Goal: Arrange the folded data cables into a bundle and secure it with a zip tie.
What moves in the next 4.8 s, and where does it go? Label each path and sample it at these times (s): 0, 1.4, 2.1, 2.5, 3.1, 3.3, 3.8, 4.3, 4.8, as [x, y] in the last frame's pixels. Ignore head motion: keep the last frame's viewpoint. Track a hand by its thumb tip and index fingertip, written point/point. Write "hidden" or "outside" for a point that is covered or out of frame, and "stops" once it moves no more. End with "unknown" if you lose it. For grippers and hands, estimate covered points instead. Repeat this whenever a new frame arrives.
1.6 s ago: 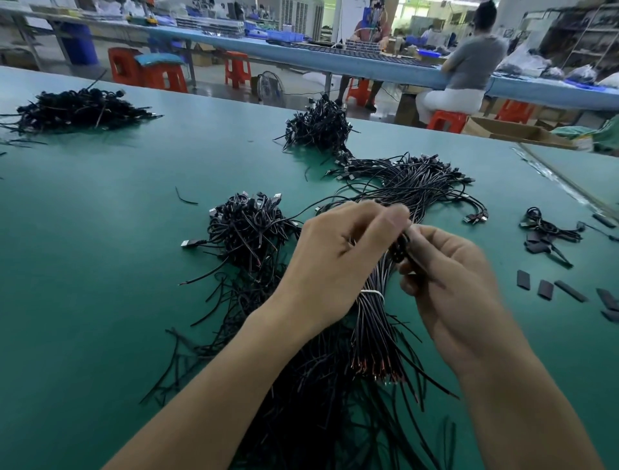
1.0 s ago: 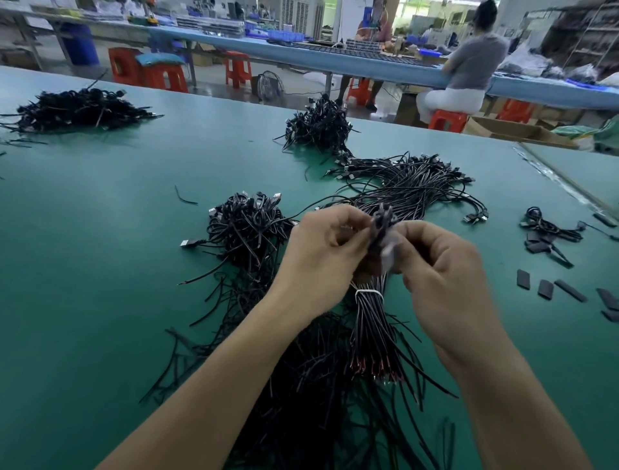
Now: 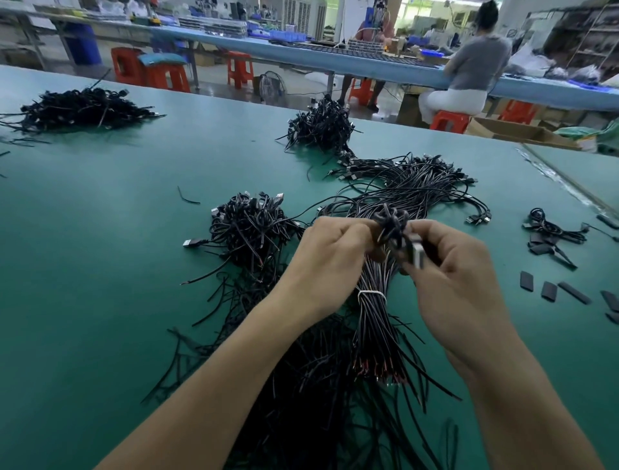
black USB data cable: [393, 233] [378, 255] [266, 206] [278, 207] stops
black USB data cable: hidden hidden hidden hidden [358, 298] [405, 356] [370, 308] [437, 324] [420, 330]
left hand: [369, 226]/[396, 254] [387, 231]/[381, 255] [272, 219]/[256, 198] [305, 217]/[312, 203] [357, 287]/[354, 289] [356, 281]/[355, 288] [359, 287]/[363, 289] [356, 286]/[358, 293] [380, 294]/[370, 297]
right hand: [389, 237]/[380, 249] [377, 254]/[364, 262] [358, 304]/[377, 296] [362, 312]/[372, 308] [357, 296]/[353, 311] [401, 346]/[406, 365] [365, 298]/[387, 308] [386, 286]/[412, 315] [409, 303]/[408, 321]

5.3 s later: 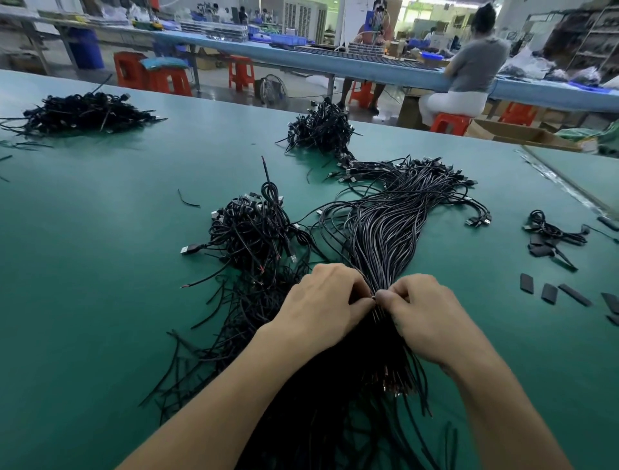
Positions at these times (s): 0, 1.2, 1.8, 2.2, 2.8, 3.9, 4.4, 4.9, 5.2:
black USB data cable: [377, 302] [380, 307] [370, 309] [401, 343] [379, 311] [404, 352] [401, 289] [413, 278] [413, 280]
left hand: [377, 296]/[371, 295] [367, 287]/[368, 292] [364, 286]/[366, 292] [362, 286]/[363, 293] [366, 279]/[365, 287] [364, 283]/[364, 290] [406, 301]/[414, 282] [428, 275]/[408, 327] [411, 265]/[433, 309]
right hand: [376, 287]/[389, 308] [378, 299]/[394, 315] [365, 303]/[383, 313] [384, 336]/[413, 347] [373, 306]/[385, 311] [392, 346]/[414, 357] [396, 284]/[396, 299] [403, 254]/[410, 265] [403, 241]/[403, 259]

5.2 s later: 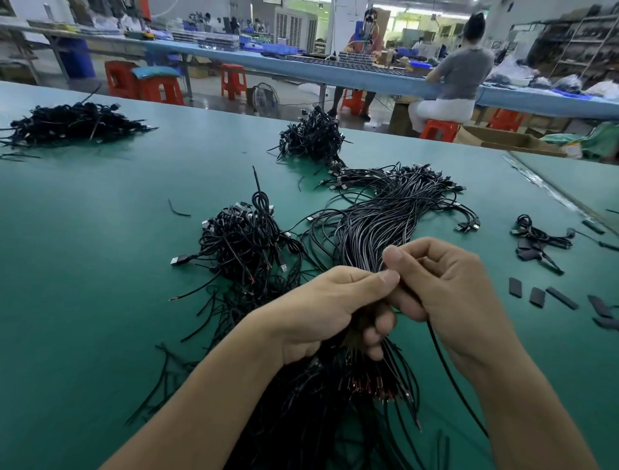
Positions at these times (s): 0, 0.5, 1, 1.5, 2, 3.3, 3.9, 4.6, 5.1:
black USB data cable: [401, 289] [355, 240] [354, 279] [350, 263] [368, 292] [386, 282] [383, 296] [363, 272] [326, 236]
left hand: [398, 274]/[421, 318] [352, 215]/[344, 248] [359, 247]/[384, 262] [373, 218]/[398, 253] [379, 253]/[398, 283] [397, 243]/[377, 291] [387, 248]/[401, 280] [359, 221]/[358, 291] [317, 199]/[320, 270]
right hand: [390, 250]/[391, 268] [376, 257]/[367, 286] [362, 296]/[368, 313] [403, 246]/[384, 258] [384, 262]/[386, 284] [414, 270]/[401, 267] [383, 270]/[387, 269] [363, 256]/[372, 256] [307, 366]/[300, 333]

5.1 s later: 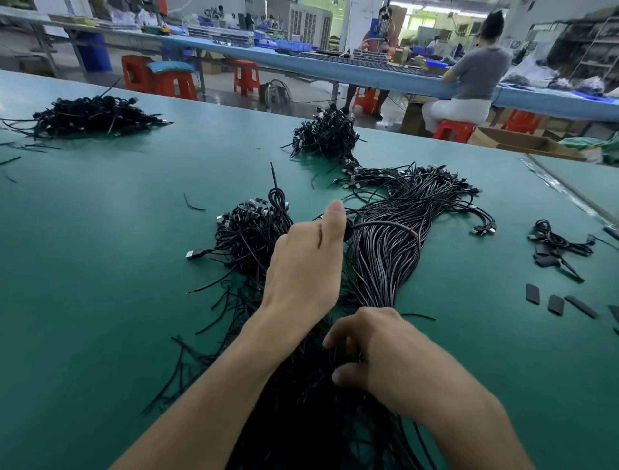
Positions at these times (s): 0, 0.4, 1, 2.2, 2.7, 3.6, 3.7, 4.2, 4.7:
black USB data cable: [346, 235] [354, 242] [360, 238] [365, 266] [367, 273] [371, 279] [374, 284] [377, 302] [374, 301]
thin black twist tie: hidden hidden [422, 260] [362, 273] [367, 258] [374, 283] [373, 284] hidden hidden
left hand: [338, 198]/[339, 269] [345, 203]/[337, 275] [354, 199]/[343, 267] [362, 224]/[352, 279] [369, 213]/[364, 280] [398, 336]/[392, 310] [395, 333]/[387, 311] [403, 338]/[393, 332] [397, 332]/[388, 327]
right hand: [322, 364]/[314, 332] [326, 358]/[329, 363] [421, 254]/[423, 265] [358, 274]/[357, 284] [375, 258]/[371, 263] [372, 293]/[376, 293] [375, 287]/[377, 291] [370, 293]/[375, 300] [371, 294]/[377, 306]

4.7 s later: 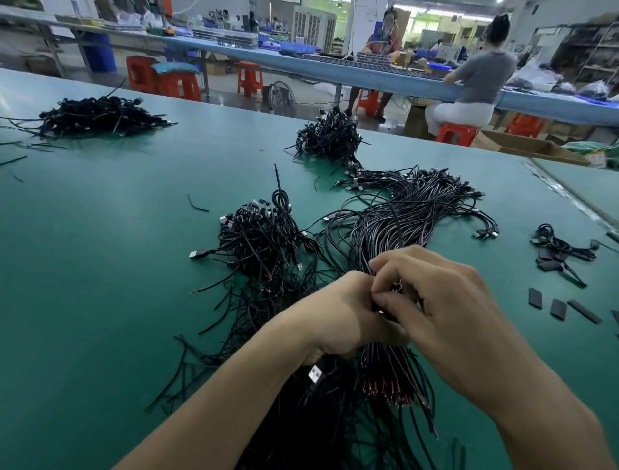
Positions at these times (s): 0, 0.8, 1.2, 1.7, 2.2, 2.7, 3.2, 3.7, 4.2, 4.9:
black USB data cable: [377, 303] [371, 302] [373, 298] [378, 269] [401, 245] [412, 252] [390, 255] [410, 270] [393, 252] [414, 259]
left hand: [399, 335]/[391, 329] [391, 328]/[377, 326] [396, 324]/[384, 328] [407, 293]/[416, 294] [416, 253]/[424, 230] [421, 264]/[414, 261] [385, 261]/[394, 248] [412, 248]/[393, 241] [393, 245]/[424, 243] [410, 258]/[408, 266]
right hand: [375, 296]/[380, 308] [375, 298]/[376, 305] [378, 291]/[369, 296] [386, 264]/[387, 256] [410, 253]/[442, 259] [414, 246]/[442, 255] [394, 257]/[412, 262] [404, 258]/[435, 266] [403, 248]/[434, 258] [412, 248]/[442, 265]

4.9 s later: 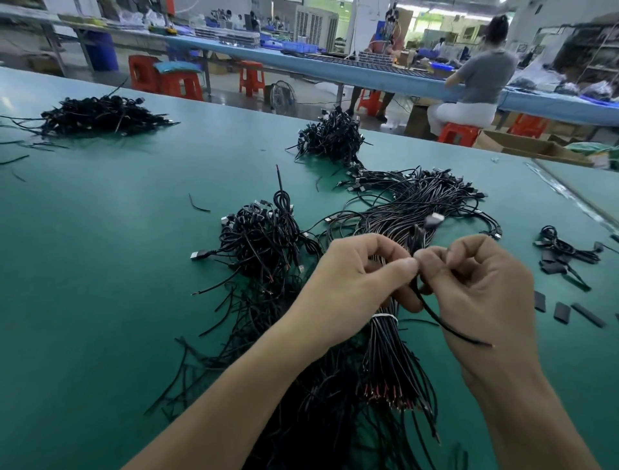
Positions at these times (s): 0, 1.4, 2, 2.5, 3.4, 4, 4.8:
black USB data cable: [420, 266] [406, 273] [277, 205] [278, 218] [282, 226] stops
black USB data cable: hidden hidden hidden hidden [392, 368] [372, 334] [446, 358]
left hand: [412, 261]/[411, 270] [415, 291]/[431, 269] [293, 238]/[288, 205] [302, 234]/[290, 199] [373, 311]/[370, 313] [370, 309]/[373, 311] [368, 305]/[369, 313]
right hand: [415, 251]/[445, 269] [413, 264]/[448, 272] [372, 307]/[377, 308] [370, 328]/[384, 337] [399, 371]/[403, 383] [370, 324]/[392, 330] [440, 346]/[446, 358]

